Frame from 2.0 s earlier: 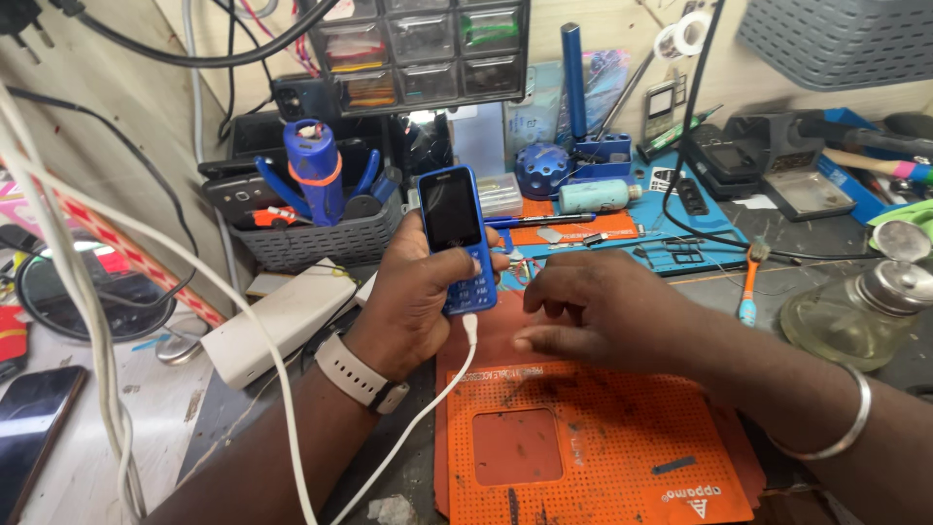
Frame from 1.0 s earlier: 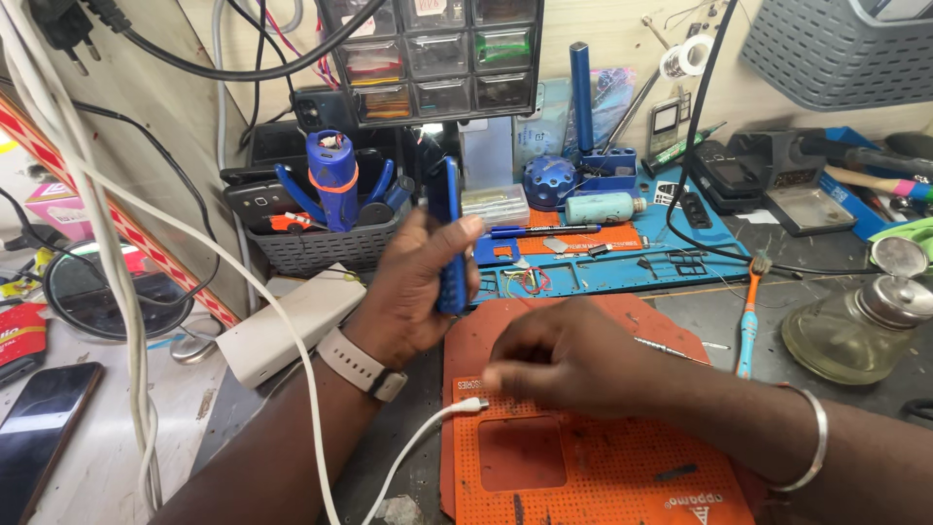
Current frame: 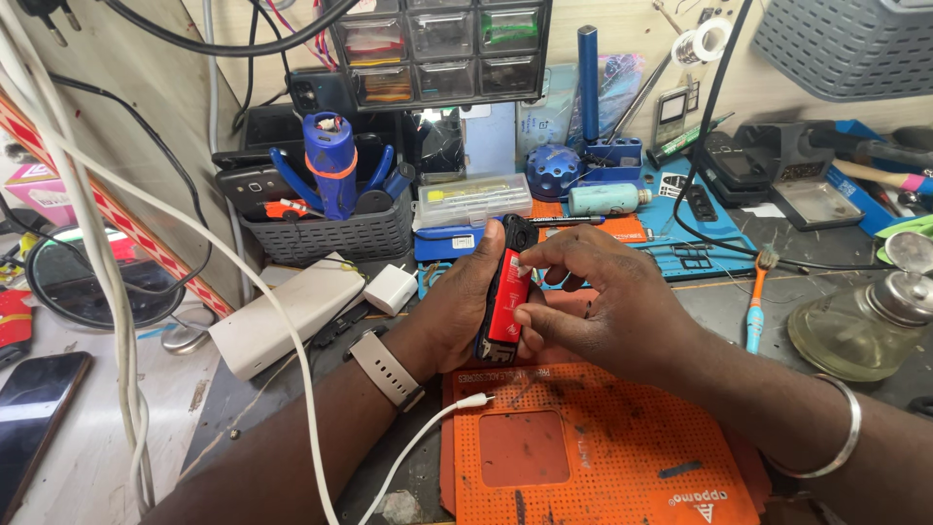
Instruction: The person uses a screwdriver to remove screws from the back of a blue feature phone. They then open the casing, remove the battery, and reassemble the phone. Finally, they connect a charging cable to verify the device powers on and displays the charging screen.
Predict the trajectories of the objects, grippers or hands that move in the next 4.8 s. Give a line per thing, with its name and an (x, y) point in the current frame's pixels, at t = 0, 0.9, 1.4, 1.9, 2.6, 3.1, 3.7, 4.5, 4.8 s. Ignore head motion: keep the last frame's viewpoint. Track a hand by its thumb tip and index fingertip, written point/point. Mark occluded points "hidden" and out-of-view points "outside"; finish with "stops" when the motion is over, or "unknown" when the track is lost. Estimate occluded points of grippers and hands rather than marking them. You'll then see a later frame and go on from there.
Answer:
blue feature phone: (504, 292) (502, 285) (498, 278) (503, 286) (478, 262) (485, 254) (481, 244) (487, 241) (485, 267)
red phone battery: (509, 296) (562, 245) (577, 322) (525, 287) (571, 373) (555, 374) (551, 371) (554, 361) (574, 297)
left hand: (484, 219)/(538, 288) (472, 215)/(539, 259) (467, 216)/(539, 241) (476, 221)/(533, 272) (436, 217)/(493, 214) (457, 231)/(494, 242) (471, 231)/(491, 222) (462, 230)/(495, 229) (439, 203)/(510, 222)
right hand: (524, 319)/(529, 269) (600, 244)/(591, 224) (563, 271)/(553, 280) (565, 269)/(558, 249) (509, 365)/(509, 311) (504, 339)/(512, 308) (501, 332)/(499, 306) (504, 323)/(506, 297) (578, 248)/(553, 222)

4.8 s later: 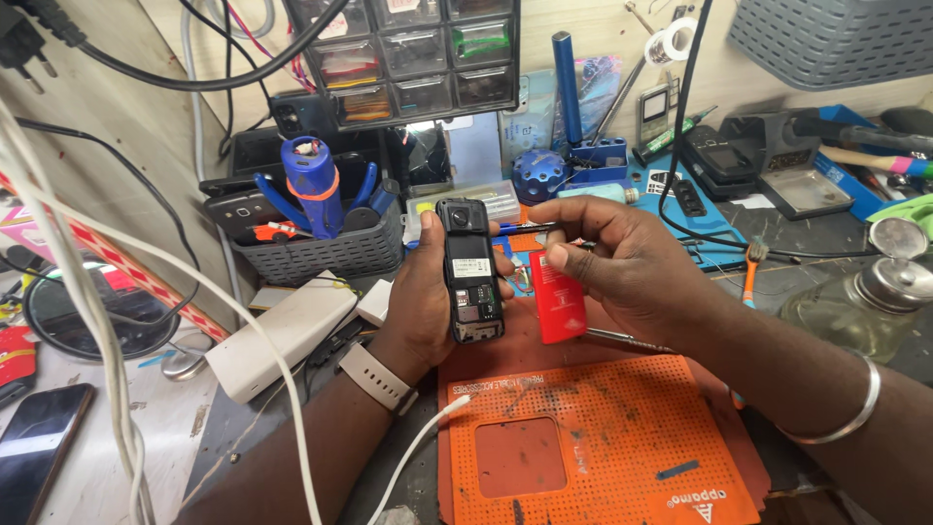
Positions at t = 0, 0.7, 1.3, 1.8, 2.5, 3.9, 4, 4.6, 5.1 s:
blue feature phone: (471, 271) (514, 296) (502, 287) (502, 263) (523, 260) (521, 263) (521, 262) (521, 264) (507, 256)
red phone battery: (558, 296) (534, 297) (505, 291) hidden hidden hidden hidden hidden hidden
left hand: (420, 212)/(494, 225) (478, 226)/(540, 252) (452, 224)/(525, 250) (494, 243)/(503, 243) (525, 276)/(514, 273) (520, 282)/(516, 289) (520, 282)/(516, 289) (521, 282)/(518, 289) (501, 266)/(509, 256)
right hand: (558, 248)/(533, 223) (541, 269)/(547, 248) (521, 309)/(521, 242) (527, 301)/(496, 274) (549, 281)/(527, 276) (549, 282)/(521, 277) (548, 282)/(520, 277) (551, 281)/(520, 274) (536, 284)/(513, 261)

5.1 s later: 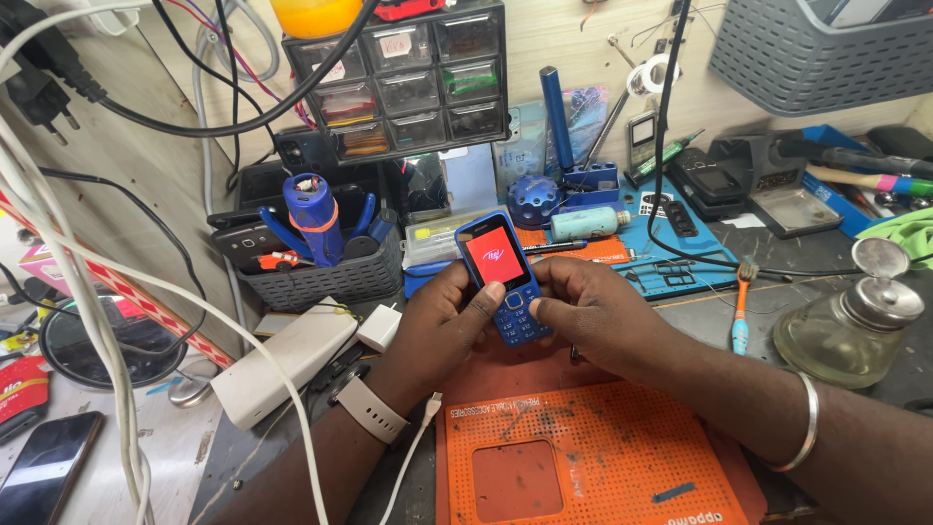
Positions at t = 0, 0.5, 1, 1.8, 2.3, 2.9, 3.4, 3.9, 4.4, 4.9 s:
blue feature phone: (503, 280) (505, 280) (506, 276) (504, 281) (512, 278) (493, 269) (479, 261) (469, 251) (443, 233) (433, 230)
white charging cable: (408, 456) (408, 456) (408, 456) (408, 456) (408, 456) (408, 456) (408, 456) (405, 463) (432, 489) (440, 478)
left hand: (498, 290)/(506, 280) (501, 289)/(507, 277) (502, 289)/(502, 278) (505, 291)/(504, 278) (515, 312)/(510, 282) (494, 287)/(498, 277) (476, 273)/(482, 269) (465, 262)/(470, 260) (437, 248)/(448, 242) (425, 241)/(437, 240)
right hand: (532, 307)/(509, 284) (529, 307)/(510, 286) (536, 310)/(520, 292) (531, 310)/(513, 291) (531, 307)/(527, 292) (490, 431)/(451, 383) outside/(413, 422) (425, 477)/(423, 425) (395, 431)/(410, 414) (411, 416)/(425, 398)

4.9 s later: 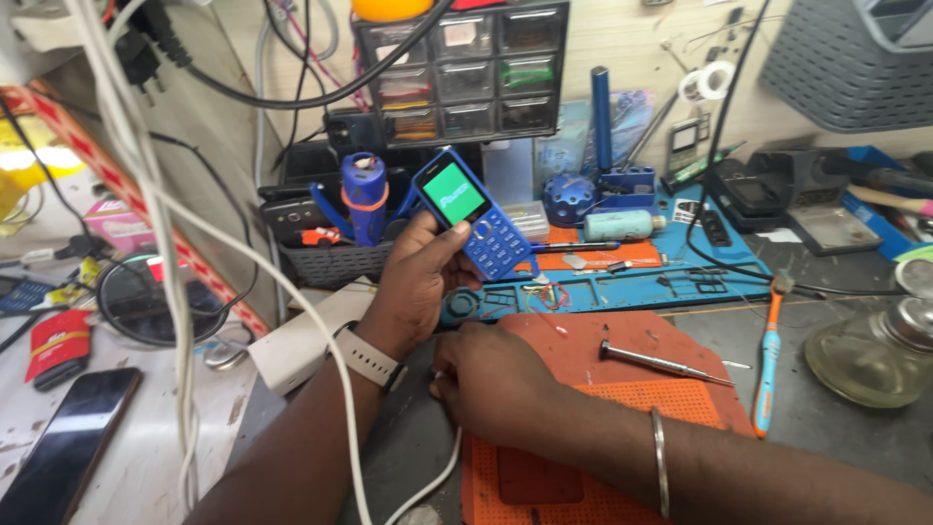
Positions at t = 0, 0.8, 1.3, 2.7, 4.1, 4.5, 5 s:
blue feature phone: (471, 213) (454, 225) (459, 233) (466, 238) (491, 267) stops
white charging cable: (455, 455) (441, 399) (439, 401) (437, 406) (440, 421) stops
left hand: (463, 223)/(473, 223) (434, 227)/(450, 217) (441, 232)/(456, 227) (452, 241)/(473, 220) (473, 261)/(491, 248) (473, 261)/(491, 244) (477, 261)/(492, 252)
right hand: (434, 390)/(448, 375) (470, 322)/(459, 318) (469, 320)/(459, 323) (469, 323)/(468, 281) (501, 302)/(480, 292) stops

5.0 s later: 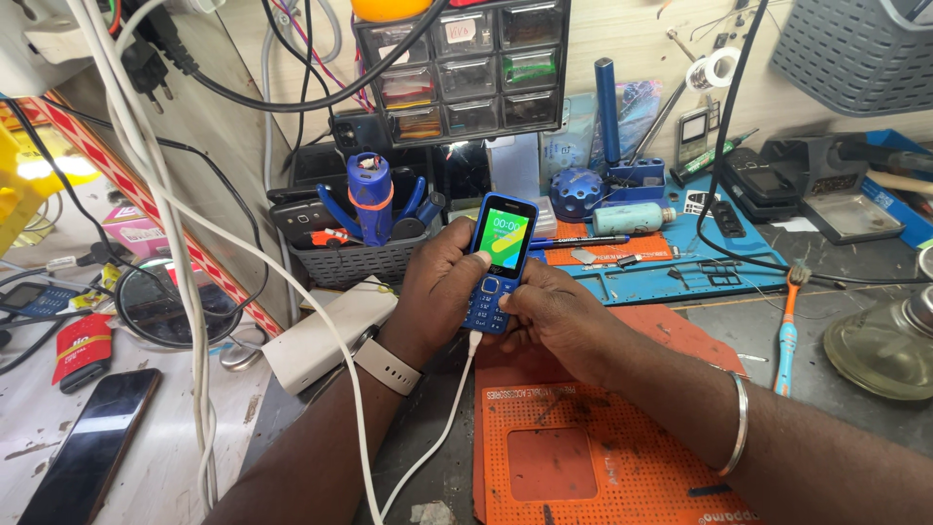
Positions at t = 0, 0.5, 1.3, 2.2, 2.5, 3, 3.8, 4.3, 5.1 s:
blue feature phone: (499, 264) (498, 263) (499, 263) (488, 286) (542, 351) (551, 369) (521, 371) stops
white charging cable: (450, 419) (450, 419) (450, 419) (416, 431) (410, 449) (391, 444) stops
white power bank: (328, 335) (328, 335) (328, 335) (328, 335) (328, 335) (328, 335) (328, 335) (272, 372) (260, 414)
left hand: (482, 258)/(497, 248) (481, 258)/(496, 245) (481, 257)/(499, 245) (514, 284)/(514, 272) (552, 396)/(559, 319) (570, 416)/(583, 333) (638, 386)/(654, 320) (305, 399)/(255, 348) (287, 460)/(235, 444)
right hand: (505, 296)/(490, 291) (506, 296)/(489, 293) (506, 297)/(492, 294) (578, 213)/(552, 216) (578, 200)/(566, 216) (537, 274)/(548, 263) (607, 240)/(618, 223) (502, 292)/(510, 276) (506, 291)/(515, 270)

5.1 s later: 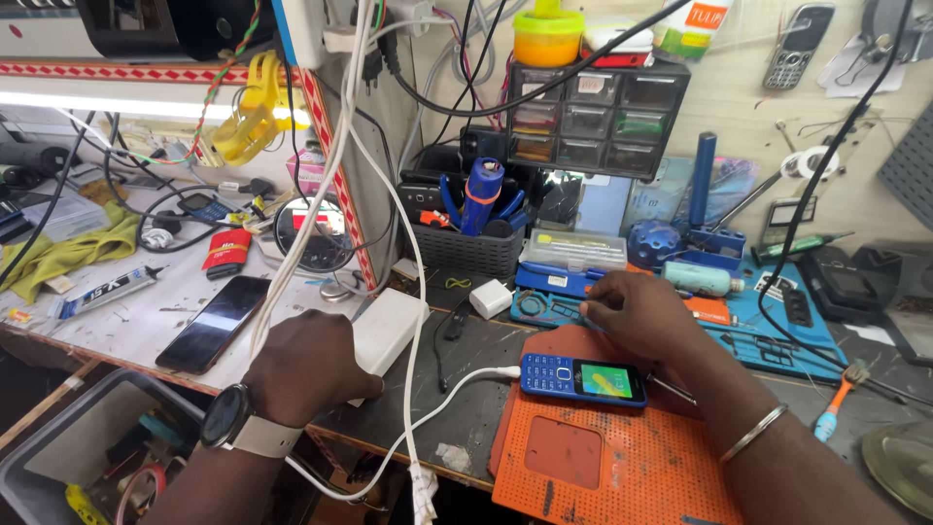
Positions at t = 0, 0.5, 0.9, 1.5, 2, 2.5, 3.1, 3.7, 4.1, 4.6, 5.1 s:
blue feature phone: (582, 381) (582, 381) (582, 381) (582, 381) (582, 381) (582, 381) (582, 381) (589, 376) (536, 340) (564, 339) (566, 332)
white charging cable: (434, 411) (434, 411) (434, 411) (434, 411) (434, 411) (434, 411) (434, 411) (434, 411) (456, 399) (464, 404) (469, 407)
blue phone back cover: (558, 281) (558, 281) (558, 281) (558, 281) (558, 281) (558, 281) (566, 260) (590, 258) (571, 327) (558, 341) (561, 335)
white power bank: (378, 338) (397, 338) (414, 316) (424, 290) (433, 293) (434, 293) (433, 296) stops
left hand: (372, 389)/(334, 363) (384, 386)/(348, 335) (392, 354)/(379, 296) (400, 321)/(384, 303) (415, 316)/(393, 302) (428, 315)/(404, 300) (437, 311)/(410, 303) (612, 408)/(613, 363) (570, 317)/(573, 327) (571, 313)/(574, 321) (571, 309)/(571, 325)
right hand: (584, 311)/(595, 296) (639, 285)/(645, 279) (629, 298)/(633, 288) (611, 317)/(621, 304) (563, 342)/(574, 340) (662, 277)/(658, 264) (631, 265)/(621, 234) (681, 245)/(682, 222) (648, 276)/(634, 246) (604, 294)/(610, 268) (612, 291)/(608, 279)

